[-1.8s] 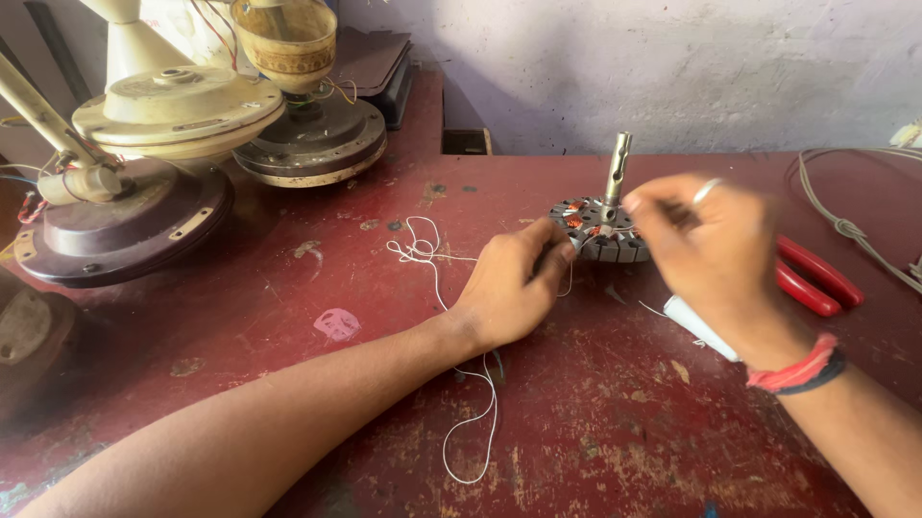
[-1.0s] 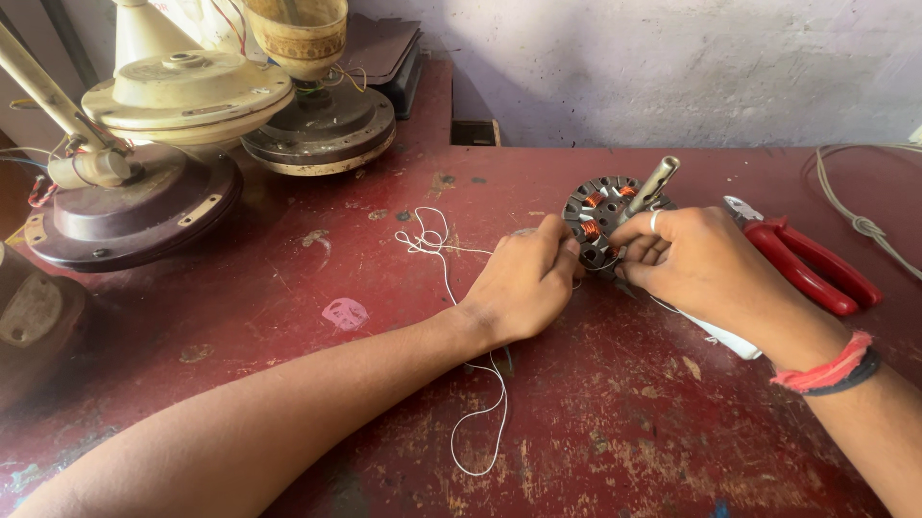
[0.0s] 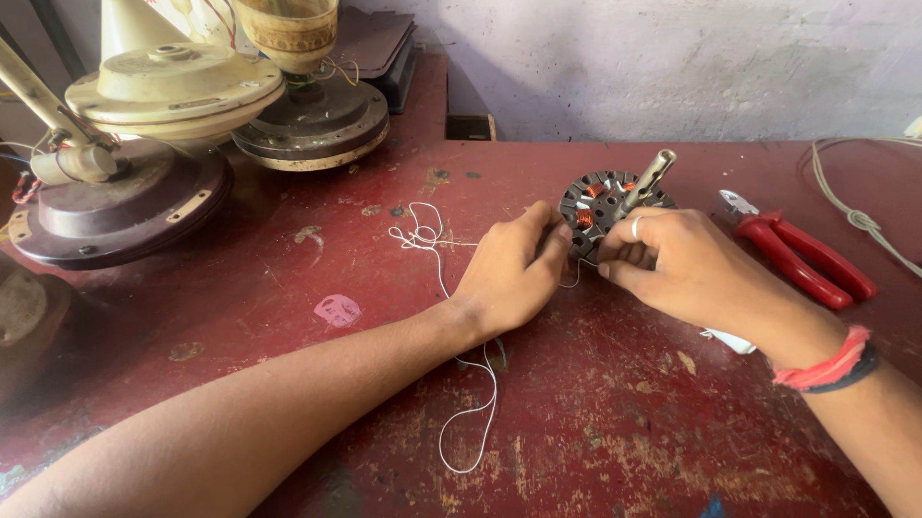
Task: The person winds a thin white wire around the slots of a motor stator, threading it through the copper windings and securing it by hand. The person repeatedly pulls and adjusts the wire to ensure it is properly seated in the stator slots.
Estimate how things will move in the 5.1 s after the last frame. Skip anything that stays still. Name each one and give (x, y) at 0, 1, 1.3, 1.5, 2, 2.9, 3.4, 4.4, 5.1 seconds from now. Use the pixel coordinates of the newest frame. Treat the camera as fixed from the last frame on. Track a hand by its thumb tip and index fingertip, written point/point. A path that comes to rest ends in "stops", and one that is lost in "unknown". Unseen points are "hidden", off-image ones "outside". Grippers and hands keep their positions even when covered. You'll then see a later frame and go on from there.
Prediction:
thin white thread: (442, 279) (442, 279) (442, 280) (442, 279) (442, 278) (440, 267) (441, 269) (440, 269) (438, 261)
left hand: (565, 229)/(560, 236) (582, 261)/(577, 260) (557, 234)/(554, 245) (571, 241)/(556, 262) (577, 244)/(558, 270) (568, 229)/(558, 260) (582, 227)/(564, 264) (572, 224)/(563, 239) (552, 214)/(540, 223)
right hand: (602, 272)/(604, 261) (618, 291)/(616, 283) (618, 281)/(617, 271) (619, 282)/(619, 270) (615, 280)/(624, 275) (610, 279)/(617, 274) stops

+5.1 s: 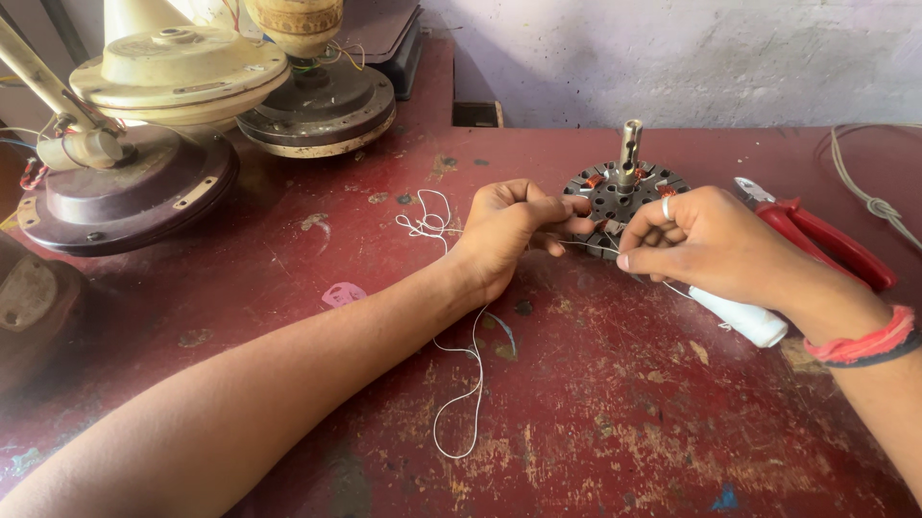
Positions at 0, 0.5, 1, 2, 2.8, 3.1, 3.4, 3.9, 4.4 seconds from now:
thin white thread: (445, 250) (446, 260) (443, 272) (443, 255) (441, 233) (441, 233) (442, 233) (443, 233) (444, 243)
left hand: (562, 202)/(550, 211) (584, 200)/(582, 219) (599, 224)/(607, 237) (545, 197)/(566, 201) (552, 187)/(571, 202) (555, 198)/(572, 212) (562, 201)/(581, 215) (568, 199)/(587, 214) (578, 219)/(589, 232)
right hand: (620, 265)/(624, 266) (615, 244)/(610, 243) (622, 212)/(605, 208) (621, 250)/(596, 218) (614, 260)/(615, 248) (614, 265)/(618, 254) (616, 263)/(618, 252) (617, 264)/(618, 251) (640, 228)/(633, 214)

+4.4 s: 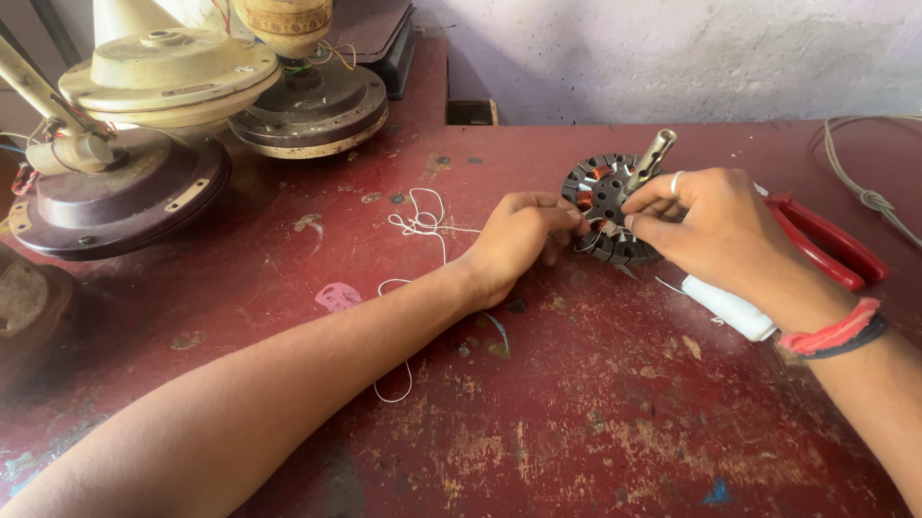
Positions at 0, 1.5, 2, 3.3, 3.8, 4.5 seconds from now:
left hand: (572, 215)/(584, 229) (594, 234)/(590, 231) (563, 221)/(558, 223) (575, 213)/(570, 200) (568, 208)/(558, 196) (560, 200)/(551, 190)
right hand: (634, 224)/(628, 210) (646, 179)/(647, 171) (643, 168)/(641, 172) (589, 214)/(579, 201) (582, 235)/(586, 204) (587, 227)/(574, 209)

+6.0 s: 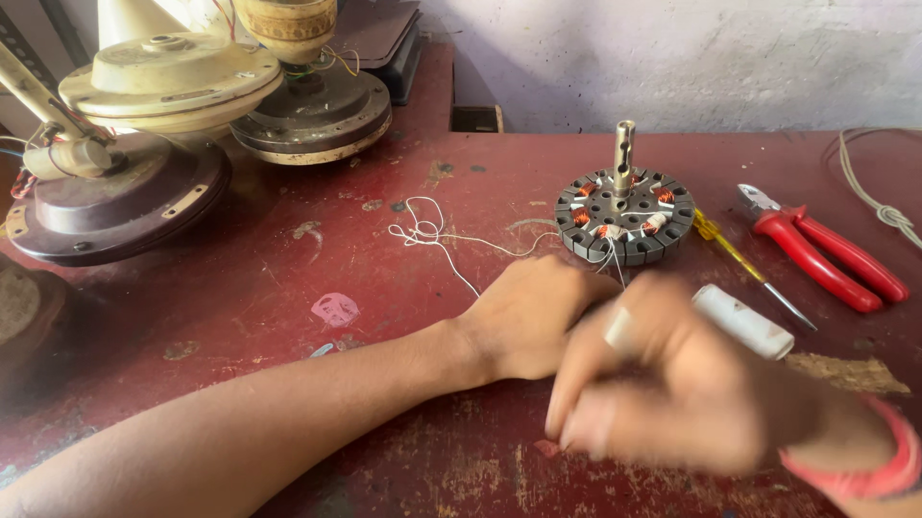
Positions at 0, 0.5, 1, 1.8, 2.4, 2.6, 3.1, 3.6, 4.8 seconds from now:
thin white thread: (451, 250) (559, 298) (550, 397) (518, 409) (517, 410) (508, 414) (504, 422) (516, 428) (511, 422)
left hand: (609, 341)/(612, 315) (536, 226)/(563, 232) (578, 285)/(596, 282) (579, 278)/(604, 237) (546, 217)/(550, 215) (571, 264)/(559, 245) (590, 296)/(584, 291) (563, 265)/(582, 267) (596, 287)/(578, 285)
right hand: (606, 424)/(592, 430) (561, 363)/(574, 361) (598, 315)/(605, 352) (542, 455)/(565, 443) (541, 381)/(553, 379) (525, 447)/(544, 444) outside/(569, 515) (619, 284)/(600, 240) (520, 448)/(546, 428)

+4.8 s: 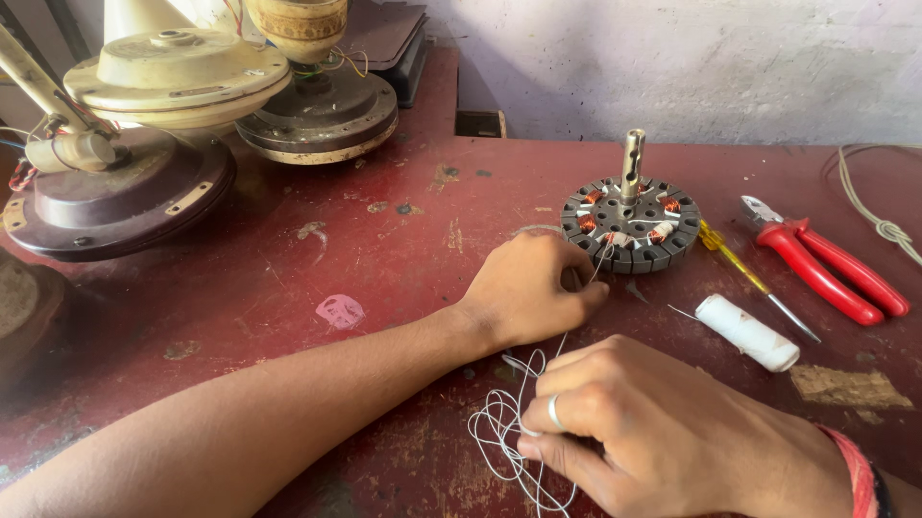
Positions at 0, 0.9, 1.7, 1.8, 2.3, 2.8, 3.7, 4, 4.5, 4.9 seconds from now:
thin white thread: (513, 429) (561, 417) (604, 324) stops
left hand: (599, 295)/(580, 292) (589, 289)/(600, 279) (587, 295)/(603, 284) (583, 292)/(599, 284) (583, 292)/(596, 287) (579, 310)/(601, 305) (576, 320)/(596, 307) (577, 320)/(602, 306) (577, 300)/(587, 295) (577, 301)/(583, 300)
right hand: (524, 455)/(550, 435) (601, 317)/(586, 316) (643, 266)/(613, 236) (635, 271)/(609, 236) (640, 262)/(636, 245) (642, 259)/(641, 241) (649, 254)/(638, 238) (657, 269)/(620, 241) (645, 293)/(619, 246) (643, 262)/(633, 241)

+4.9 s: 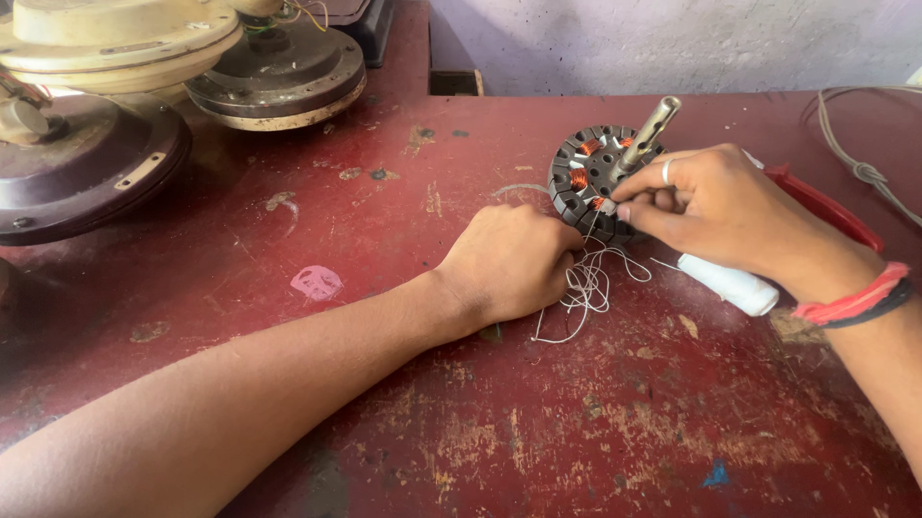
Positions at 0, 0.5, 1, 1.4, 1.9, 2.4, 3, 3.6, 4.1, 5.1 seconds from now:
left hand: (562, 261)/(567, 260) (549, 269)/(543, 268) (553, 273)/(559, 265) (550, 271)/(570, 257) (550, 262)/(572, 250) (541, 273)/(539, 268) (555, 269)/(556, 267) (573, 270)/(560, 271) (572, 279)/(571, 277) (556, 199)/(539, 223)
right hand: (625, 218)/(615, 198) (602, 216)/(616, 202) (636, 188)/(625, 190) (639, 203)/(615, 199) (622, 206)/(611, 194) (596, 220)/(612, 213) (673, 168)/(656, 163) (612, 202)/(608, 189) (593, 219)/(603, 209) (668, 132)/(668, 138)

